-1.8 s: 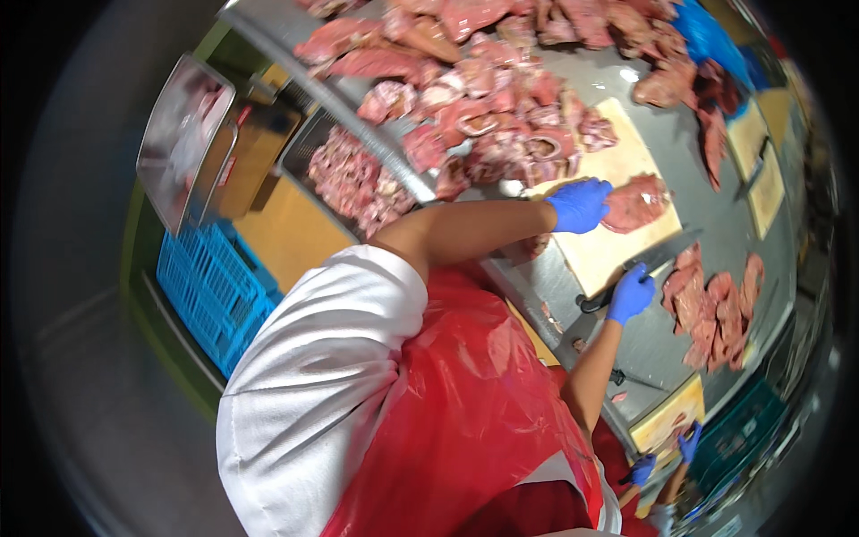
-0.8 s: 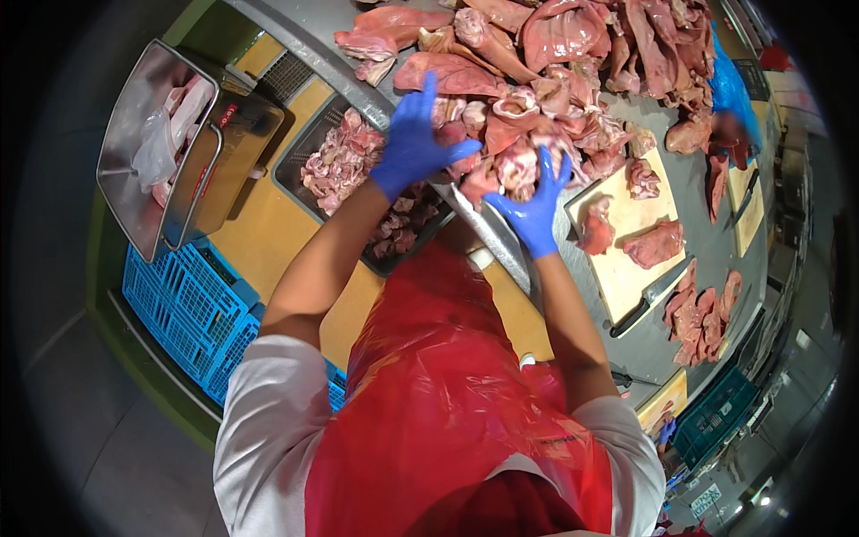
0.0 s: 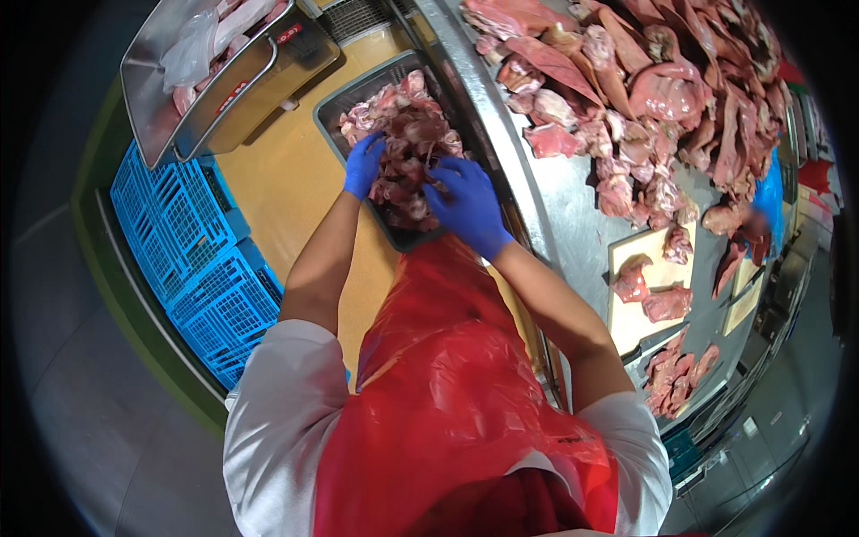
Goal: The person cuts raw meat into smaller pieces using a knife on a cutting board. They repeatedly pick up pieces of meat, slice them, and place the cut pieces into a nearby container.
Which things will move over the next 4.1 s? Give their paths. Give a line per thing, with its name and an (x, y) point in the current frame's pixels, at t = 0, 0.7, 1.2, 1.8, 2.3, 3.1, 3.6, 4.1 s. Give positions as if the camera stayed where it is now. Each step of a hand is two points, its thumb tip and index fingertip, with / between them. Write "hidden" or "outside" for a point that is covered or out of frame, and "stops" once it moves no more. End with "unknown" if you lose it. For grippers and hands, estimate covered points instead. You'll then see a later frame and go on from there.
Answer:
bunch of meat trimmings: (413, 150) (432, 142) hidden hidden hidden hidden hidden hidden
bunch of meat trimmings: (604, 154) (604, 154) (586, 167) (572, 142) (545, 135) (514, 155) (424, 171) hidden
left hand: (381, 142)/(380, 133) (416, 143)/(420, 132) (459, 145)/(456, 127) (555, 121)/(553, 79) (551, 113)/(536, 79) (567, 134)/(579, 122) (375, 139)/(380, 126) (579, 112)/(597, 99)
right hand: (432, 192)/(433, 172) (522, 227)/(532, 198) (628, 191)/(655, 188) (627, 160)/(653, 138) (575, 186)/(615, 151) (532, 152)/(578, 146) (554, 204)/(582, 193) (596, 185)/(639, 183)

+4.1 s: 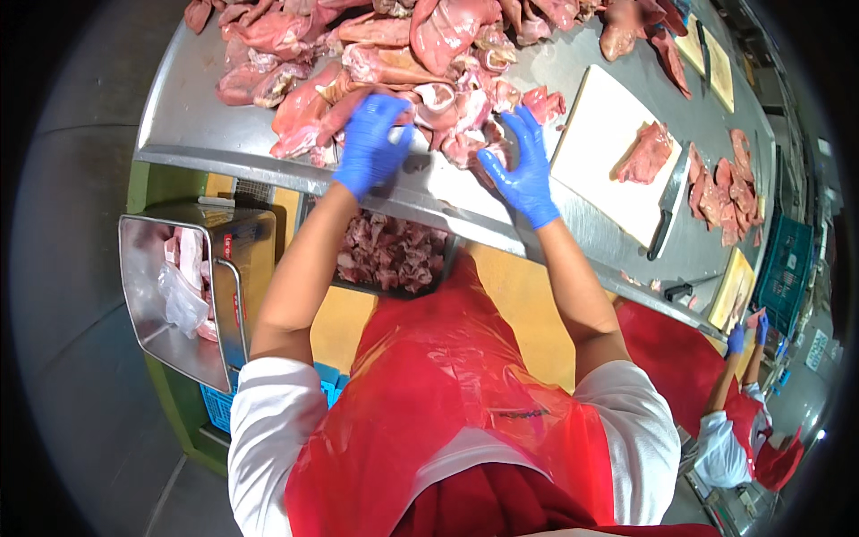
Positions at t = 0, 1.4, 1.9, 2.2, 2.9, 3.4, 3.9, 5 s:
bunch of meat trimmings: (456, 124) (415, 165) (355, 254) hidden hidden hidden hidden hidden
bunch of meat trimmings: hidden (423, 97) (423, 97) (410, 132) (426, 147) (401, 184) (374, 234) (394, 216)
left hand: (411, 125)/(410, 102) (417, 147)/(397, 124) (369, 265)/(358, 253) (405, 179)/(364, 127) (415, 176)/(404, 123) (377, 212)/(385, 175) (368, 269)/(348, 246) (382, 245)/(382, 224)
right hand: (479, 155)/(506, 116) (436, 146)/(460, 122) (389, 264)/(376, 246) (483, 57)/(494, 48) (423, 133)/(442, 101) (400, 203)/(409, 178) (410, 246)/(400, 227) (432, 233)/(423, 214)

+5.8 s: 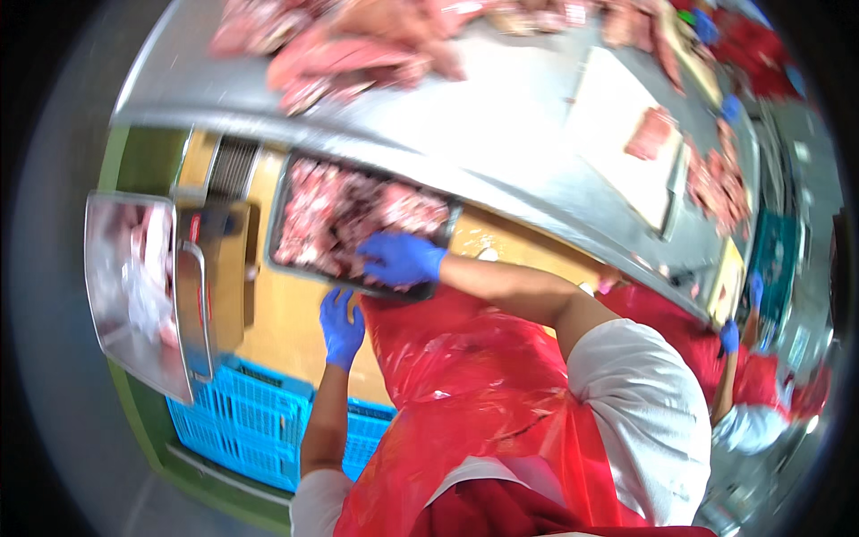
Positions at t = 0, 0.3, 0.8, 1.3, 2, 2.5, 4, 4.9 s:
large black-handled knife: (675, 191) (675, 191) (667, 177) (694, 226) (708, 288) (701, 233) (689, 273) (658, 136)
black-handled honing steel: (695, 279) (695, 279) (695, 279) (695, 279) (677, 250) (657, 220) (699, 187) hidden
oblong piece of raw meat: (650, 134) (650, 134) (650, 134) (641, 173) (639, 165) (639, 165) (639, 165) (619, 158)
cream cutting board: (627, 138) (627, 138) (601, 145) (620, 171) stops
left hand: (356, 308)/(348, 292) (521, 222)/(523, 213) (619, 82)/(607, 61) (657, 140)/(653, 129) (639, 225)/(646, 221) (586, 179)/(605, 170) (676, 239)/(678, 225) (603, 153)/(601, 141)
right hand: (366, 272)/(370, 262) (626, 225)/(628, 211) (650, 219)/(662, 211) (668, 273)/(672, 267) (687, 304)/(680, 307) (703, 271)/(680, 280) (691, 286)/(666, 299) (656, 193)/(667, 163)

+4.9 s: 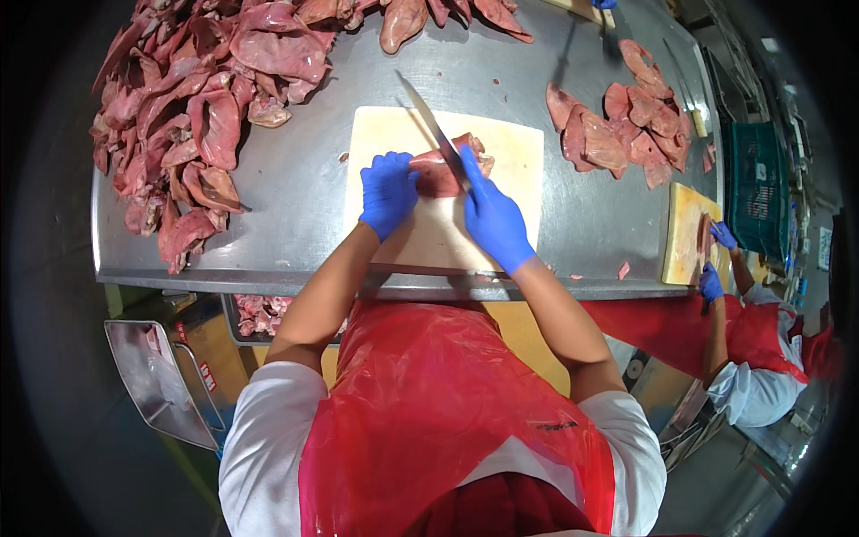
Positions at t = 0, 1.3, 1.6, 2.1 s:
large black-handled knife: (440, 138) (529, 218) (447, 131) (433, 123)
oblong piece of raw meat: (443, 169) (425, 174) (426, 151) (448, 142)
left hand: (417, 176)/(410, 166) (431, 180)/(418, 143) (425, 168)/(420, 156) (440, 162)/(434, 151)
right hand: (475, 200)/(474, 159) (529, 249)/(540, 223) (471, 180)/(479, 175) (458, 166)/(460, 155)

